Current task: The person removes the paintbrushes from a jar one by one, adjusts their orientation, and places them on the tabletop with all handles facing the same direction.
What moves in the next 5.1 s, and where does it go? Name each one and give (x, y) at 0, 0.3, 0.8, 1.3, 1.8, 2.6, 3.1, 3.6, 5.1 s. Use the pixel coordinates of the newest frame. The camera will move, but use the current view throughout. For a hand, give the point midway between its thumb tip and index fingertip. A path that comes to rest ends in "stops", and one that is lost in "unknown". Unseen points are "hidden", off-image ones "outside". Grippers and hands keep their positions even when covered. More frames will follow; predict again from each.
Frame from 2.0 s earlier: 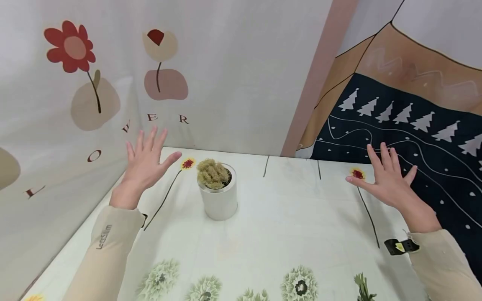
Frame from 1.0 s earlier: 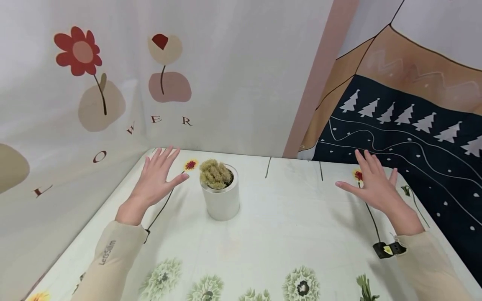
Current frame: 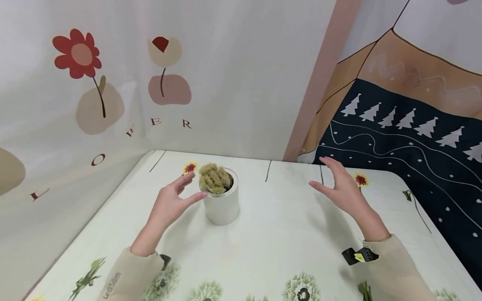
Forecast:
medium orange-handled paintbrush: hidden hidden hidden hidden (223, 177) (223, 171) (231, 166) (247, 156) (273, 176)
right hand: (309, 170) (294, 171) (263, 173) (231, 177) (220, 181) (221, 174) (232, 157) (255, 144) (274, 162)

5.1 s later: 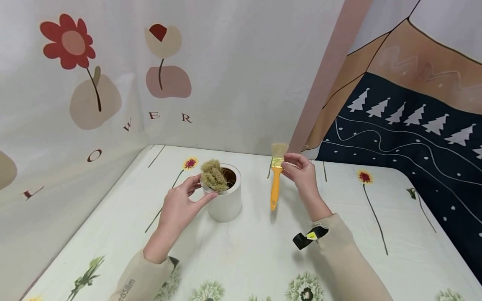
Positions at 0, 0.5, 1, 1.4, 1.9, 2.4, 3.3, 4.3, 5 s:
medium orange-handled paintbrush: (276, 174) (274, 187) (277, 194) (277, 196) (277, 197) (276, 197) (282, 203) stops
right hand: (277, 159) (273, 173) (275, 182) (275, 183) (275, 185) (274, 183) (264, 174) (242, 178) (220, 188)

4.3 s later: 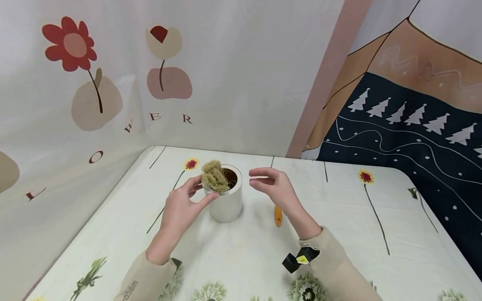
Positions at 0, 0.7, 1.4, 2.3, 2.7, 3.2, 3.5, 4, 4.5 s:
narrow orange-handled paintbrush: hidden hidden (221, 187) (225, 179) (232, 175) (244, 163) (253, 163) (268, 166) (279, 168)
right hand: (243, 178) (221, 188) (216, 190) (224, 179) (234, 166) (253, 146) (262, 142) (274, 142) (281, 144)

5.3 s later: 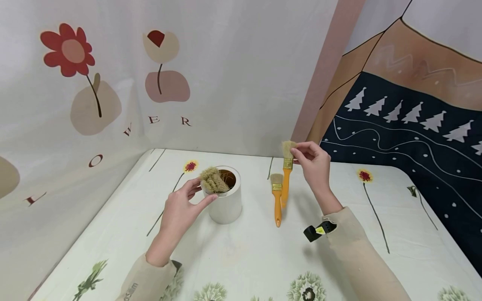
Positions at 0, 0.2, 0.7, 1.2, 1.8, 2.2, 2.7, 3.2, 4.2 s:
narrow orange-handled paintbrush: (287, 172) (289, 174) (291, 177) (293, 182) (293, 185) (294, 190) (292, 195) (291, 197) (293, 203)
right hand: (287, 148) (288, 149) (290, 154) (291, 158) (291, 163) (291, 168) (290, 175) (291, 178) (295, 176)

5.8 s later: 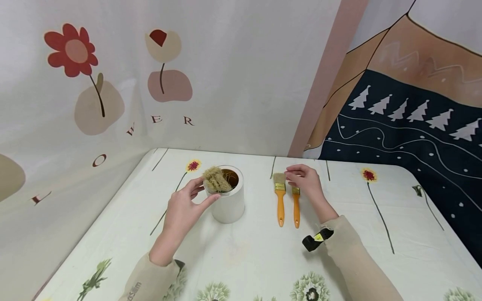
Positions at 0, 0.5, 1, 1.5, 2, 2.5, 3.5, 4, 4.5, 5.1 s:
wide orange-handled paintbrush: hidden hidden hidden hidden hidden hidden (221, 181) (223, 172) (231, 168) (240, 165)
right hand: (281, 171) (270, 173) (255, 175) (241, 177) (227, 181) (218, 187) (221, 184) (222, 176) (230, 169) (243, 153)

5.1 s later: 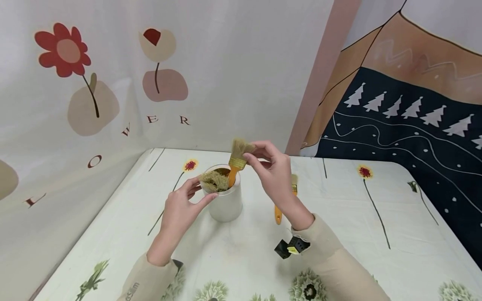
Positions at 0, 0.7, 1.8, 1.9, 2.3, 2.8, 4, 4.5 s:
wide orange-handled paintbrush: (236, 164) (263, 154) (297, 161) (299, 162) (305, 165) (308, 173) (309, 191) (308, 193)
right hand: (239, 152) (273, 135) (304, 138) (305, 138) (310, 141) (313, 150) (310, 167) (309, 172)

